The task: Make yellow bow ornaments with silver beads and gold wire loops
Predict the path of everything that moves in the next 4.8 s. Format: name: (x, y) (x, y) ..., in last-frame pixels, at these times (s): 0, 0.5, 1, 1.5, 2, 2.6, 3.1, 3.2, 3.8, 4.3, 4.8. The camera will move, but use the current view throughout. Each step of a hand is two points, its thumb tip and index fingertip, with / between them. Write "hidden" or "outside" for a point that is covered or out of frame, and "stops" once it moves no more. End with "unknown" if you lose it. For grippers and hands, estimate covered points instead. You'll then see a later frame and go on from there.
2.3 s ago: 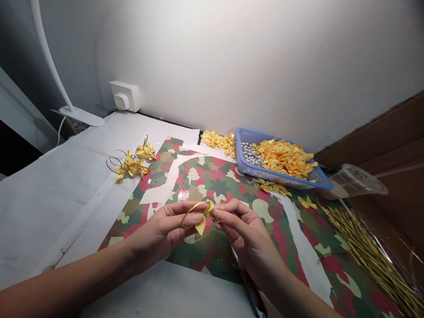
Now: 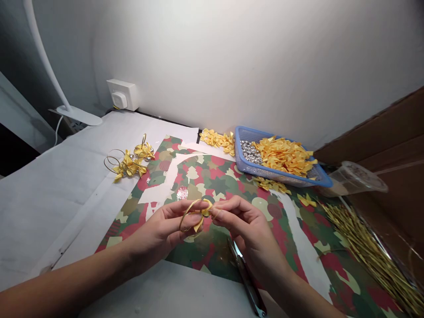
yellow bow ornament with bead and gold loop: (203, 214) (203, 215) (203, 215) (203, 214) (202, 212) (200, 210) (202, 222) (202, 222) (200, 227) (200, 226) (204, 231)
needle with yellow thread: (213, 209) (212, 210) (212, 211) (212, 213) (209, 210) (209, 217) (209, 223) (207, 226) (205, 224) (216, 222) (251, 219)
left hand: (205, 215)/(204, 207) (207, 216)/(209, 210) (206, 215)/(209, 210) (208, 214)/(210, 211) (203, 211)/(204, 206) (205, 209)/(201, 201) (205, 223)/(195, 222) (201, 225)/(195, 227) (199, 232)/(193, 232) (202, 229)/(186, 224) (205, 233)/(188, 225)
right hand: (215, 210)/(218, 214) (214, 210)/(218, 215) (213, 212)/(217, 216) (210, 213)/(215, 220) (211, 209)/(212, 216) (218, 204)/(219, 203) (212, 228)/(210, 232) (209, 229)/(209, 234) (211, 223)/(205, 233) (225, 217)/(224, 223) (274, 206)/(276, 216)

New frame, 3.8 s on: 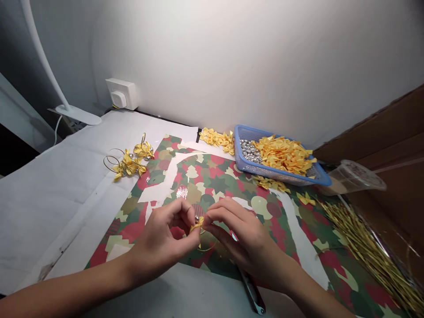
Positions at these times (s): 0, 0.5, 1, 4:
needle with yellow thread: (204, 223) (215, 220) (249, 217) (316, 213)
left hand: (198, 231)/(192, 230) (201, 228)/(186, 222) stops
right hand: (209, 221)/(204, 232) (223, 215)/(223, 222) (272, 205)/(273, 214) (402, 180)/(368, 200)

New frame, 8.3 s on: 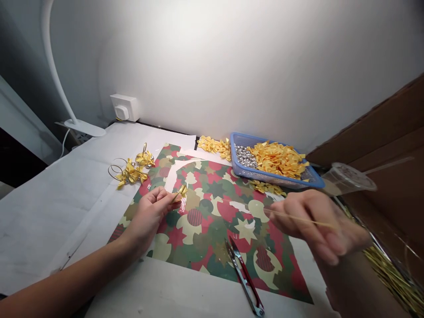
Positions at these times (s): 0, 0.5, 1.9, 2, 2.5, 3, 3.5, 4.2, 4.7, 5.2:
yellow bow ornament with bead and gold loop: (182, 193) (193, 204) (198, 208) (199, 208) (201, 206) (203, 207) (203, 208) stops
needle with yellow thread: (282, 215) (225, 213) (208, 210) (208, 210) (210, 211) (213, 212) stops
left hand: (183, 192)/(158, 204) (200, 206)/(167, 213) (201, 208)/(176, 217) (201, 209)/(177, 217) (203, 207)/(178, 217) (204, 207)/(181, 219) (204, 208)/(182, 220) stops
right hand: (330, 250)/(341, 253) (236, 212)/(243, 209) (212, 213)/(210, 219) (212, 213)/(210, 218) (214, 214)/(214, 219) (217, 216)/(217, 220) (218, 217)/(219, 221) stops

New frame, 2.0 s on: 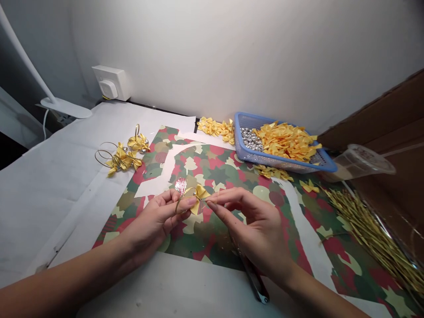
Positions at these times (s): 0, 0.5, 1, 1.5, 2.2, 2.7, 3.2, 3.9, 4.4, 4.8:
needle with yellow thread: (209, 200) (211, 201) (214, 201) (216, 201) (217, 202) (217, 202) (217, 202) (217, 203) (217, 204) (216, 200)
left hand: (201, 198)/(172, 207) (203, 197)/(174, 208) (204, 196)/(178, 209) (204, 197)/(178, 211) (205, 199)/(177, 212) (205, 200)/(179, 214) (205, 201)/(178, 213) (205, 203)/(177, 210) (206, 202)/(175, 208) (207, 197)/(176, 205)
right hand: (213, 202)/(211, 208) (216, 203)/(216, 209) (219, 206)/(220, 211) (221, 207)/(223, 213) (222, 206)/(224, 214) (223, 206)/(225, 213) (222, 207)/(223, 214) (224, 207)/(223, 216) (223, 208)/(221, 221) (221, 203)/(222, 210)

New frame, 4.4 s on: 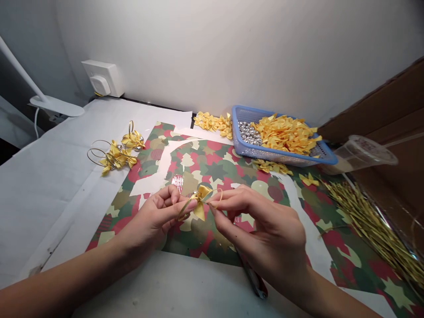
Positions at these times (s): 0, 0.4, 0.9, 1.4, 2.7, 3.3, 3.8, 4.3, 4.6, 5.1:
left hand: (200, 199)/(169, 207) (201, 195)/(170, 204) (197, 199)/(171, 206) (197, 201)/(177, 201) (200, 201)/(180, 201) (199, 204)/(186, 205) (198, 204)/(196, 201) (197, 203)/(196, 200) (196, 202)/(195, 200) (195, 205)/(194, 203)
right hand: (218, 205)/(215, 219) (215, 200)/(217, 208) (208, 198)/(213, 205) (209, 197)/(214, 204) (208, 202)/(210, 208) (198, 202)/(204, 209) (199, 201)/(204, 208) (201, 202)/(204, 207) (201, 202)/(202, 207) (202, 205)/(202, 210)

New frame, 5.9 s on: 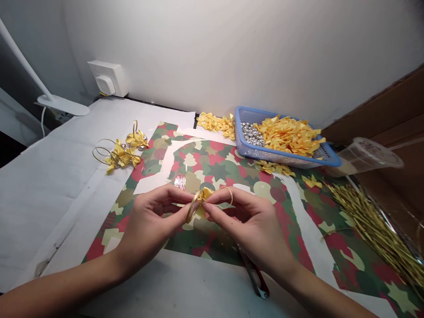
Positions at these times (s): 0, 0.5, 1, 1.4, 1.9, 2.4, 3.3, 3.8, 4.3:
left hand: (200, 208)/(197, 205) (201, 209)/(198, 206) (198, 207)/(198, 208) (201, 203)/(199, 201) (201, 204)/(194, 203) (201, 198)/(184, 202) (201, 200)/(183, 201) (204, 197)/(176, 198) (203, 196)/(174, 198)

